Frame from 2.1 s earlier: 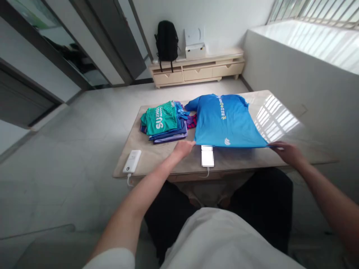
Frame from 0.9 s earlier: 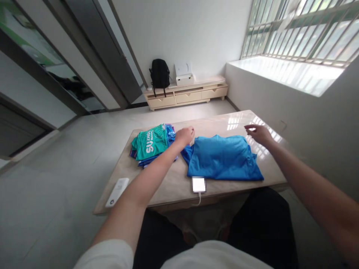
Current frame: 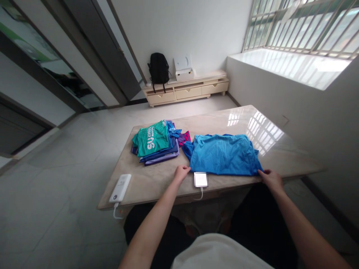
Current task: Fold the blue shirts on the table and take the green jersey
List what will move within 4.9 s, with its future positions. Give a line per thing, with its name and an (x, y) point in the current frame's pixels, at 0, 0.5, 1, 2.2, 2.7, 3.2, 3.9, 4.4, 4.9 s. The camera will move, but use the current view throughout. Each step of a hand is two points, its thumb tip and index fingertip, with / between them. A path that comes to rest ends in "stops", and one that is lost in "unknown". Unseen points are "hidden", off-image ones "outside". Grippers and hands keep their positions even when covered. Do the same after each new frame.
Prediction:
blue T-shirt with white lettering: (223, 155) (222, 156) (223, 157) (263, 113) (256, 146) (250, 148) (233, 151) stops
left hand: (190, 165)/(189, 167) (189, 162)/(190, 164) (188, 164)/(189, 163) (213, 118)/(213, 115) (220, 159)/(222, 158) (172, 197)/(173, 198) (172, 207)/(173, 208) (170, 212)/(171, 212) (177, 213)/(178, 214)
right hand: (258, 167)/(261, 170) (258, 163)/(257, 164) (261, 165)/(265, 161) (311, 118)/(309, 117) (294, 160)/(294, 162) (290, 132)/(290, 132) (233, 169)/(228, 165) (231, 169)/(229, 163) (226, 172)/(226, 162)

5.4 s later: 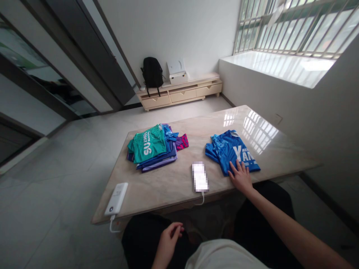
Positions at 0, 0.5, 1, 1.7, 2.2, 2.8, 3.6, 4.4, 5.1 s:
blue T-shirt with white lettering: (232, 152) (229, 142) (226, 127) (226, 127) (225, 127) (225, 126) (224, 126) (227, 128) (227, 128)
left hand: (183, 225)/(184, 226) (187, 225)/(188, 228) (175, 222)/(177, 223) (171, 163)/(174, 162) (170, 166)/(173, 161) (170, 167)/(173, 161) (171, 167)/(174, 161) (160, 149)/(159, 144) (165, 165)/(162, 166)
right hand: (229, 170)/(230, 162) (226, 158)/(228, 151) (229, 138)/(231, 134) (247, 176)/(244, 174) (218, 124)/(219, 124) (206, 127)/(207, 127) (209, 132)/(208, 128) (232, 164)/(231, 157) (233, 165)/(232, 159)

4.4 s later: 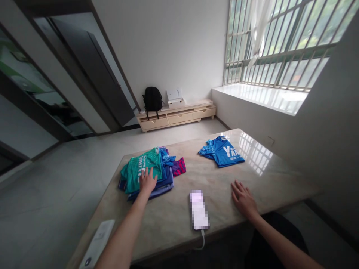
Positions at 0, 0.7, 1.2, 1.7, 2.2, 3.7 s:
green jersey: (142, 169) (145, 176) outside outside outside outside
left hand: (157, 177)/(156, 171) (161, 195)/(158, 196) outside outside outside outside
right hand: (234, 193)/(231, 184) (235, 194)/(233, 186) outside outside outside outside

